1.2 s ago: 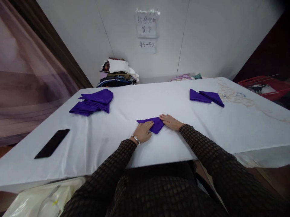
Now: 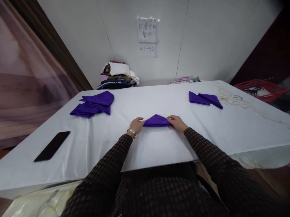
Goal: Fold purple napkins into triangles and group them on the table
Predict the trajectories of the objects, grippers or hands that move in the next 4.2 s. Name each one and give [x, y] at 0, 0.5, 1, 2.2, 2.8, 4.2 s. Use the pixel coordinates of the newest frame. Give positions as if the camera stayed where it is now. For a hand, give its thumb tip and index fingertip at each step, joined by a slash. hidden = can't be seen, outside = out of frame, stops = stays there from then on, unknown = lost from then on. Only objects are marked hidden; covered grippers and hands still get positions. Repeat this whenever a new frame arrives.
left hand: [144, 121]/[144, 120] [149, 122]/[149, 119] [159, 128]/[159, 120] [160, 129]/[159, 121] [138, 130]/[137, 125] [138, 129]/[139, 129]
right hand: [167, 120]/[166, 120] [167, 123]/[169, 124] [173, 125]/[173, 125] [157, 129]/[161, 120] stops

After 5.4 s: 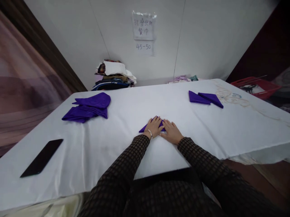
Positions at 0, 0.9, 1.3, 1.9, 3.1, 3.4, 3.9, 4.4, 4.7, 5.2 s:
left hand: [164, 126]/[163, 119] [165, 127]/[162, 119] [165, 127]/[162, 119] [165, 127]/[161, 119] [163, 127]/[160, 118] [160, 129]/[162, 121] [161, 127]/[161, 119] [145, 127]/[144, 120] [137, 128]/[137, 121] [161, 128]/[157, 120]
right hand: [159, 134]/[161, 121] [177, 130]/[176, 128] [174, 129]/[174, 131] [174, 130]/[173, 128] [166, 132]/[164, 121] [152, 131]/[154, 118] [157, 134]/[160, 120] [157, 135]/[161, 122] stops

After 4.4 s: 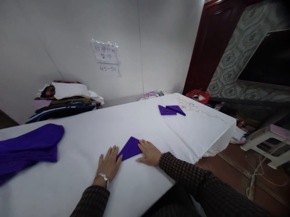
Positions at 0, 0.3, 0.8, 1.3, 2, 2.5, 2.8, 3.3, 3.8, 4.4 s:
left hand: [121, 155]/[118, 147] [110, 161]/[109, 152] [140, 151]/[134, 143] unknown
right hand: [137, 162]/[138, 144] [138, 161]/[139, 145] [138, 161]/[139, 145] [145, 158]/[144, 145] [145, 159]/[144, 145] [126, 153]/[128, 139] [129, 151]/[130, 139] [135, 153]/[134, 140] [134, 156]/[135, 143] unknown

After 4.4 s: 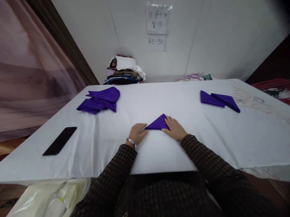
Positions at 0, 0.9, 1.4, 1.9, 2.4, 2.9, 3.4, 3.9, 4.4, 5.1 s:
left hand: [147, 129]/[147, 125] [145, 129]/[147, 129] [165, 126]/[165, 121] [168, 125]/[166, 118] [169, 123]/[167, 116] [168, 120]/[167, 115] [168, 124]/[165, 115] [168, 127]/[164, 119] [173, 128]/[170, 118] [173, 129]/[171, 121]

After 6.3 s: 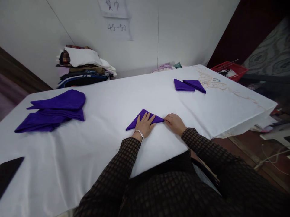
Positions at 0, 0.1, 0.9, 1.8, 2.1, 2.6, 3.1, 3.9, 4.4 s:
right hand: [165, 120]/[163, 121] [165, 120]/[163, 121] [164, 121]/[161, 120] [164, 118]/[163, 119] [160, 117]/[161, 119] [162, 118]/[163, 120] [147, 133]/[147, 118] [154, 132]/[154, 118] [149, 128]/[149, 112]

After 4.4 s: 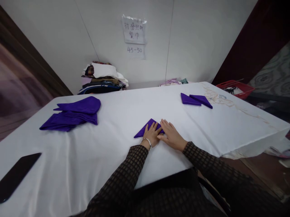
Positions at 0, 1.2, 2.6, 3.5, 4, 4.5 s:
left hand: [162, 135]/[164, 127] [156, 139]/[153, 128] [134, 140]/[136, 138] [156, 133]/[151, 125] [159, 126]/[156, 119] [156, 126]/[153, 120]
right hand: [158, 137]/[158, 122] [152, 130]/[152, 122] unknown

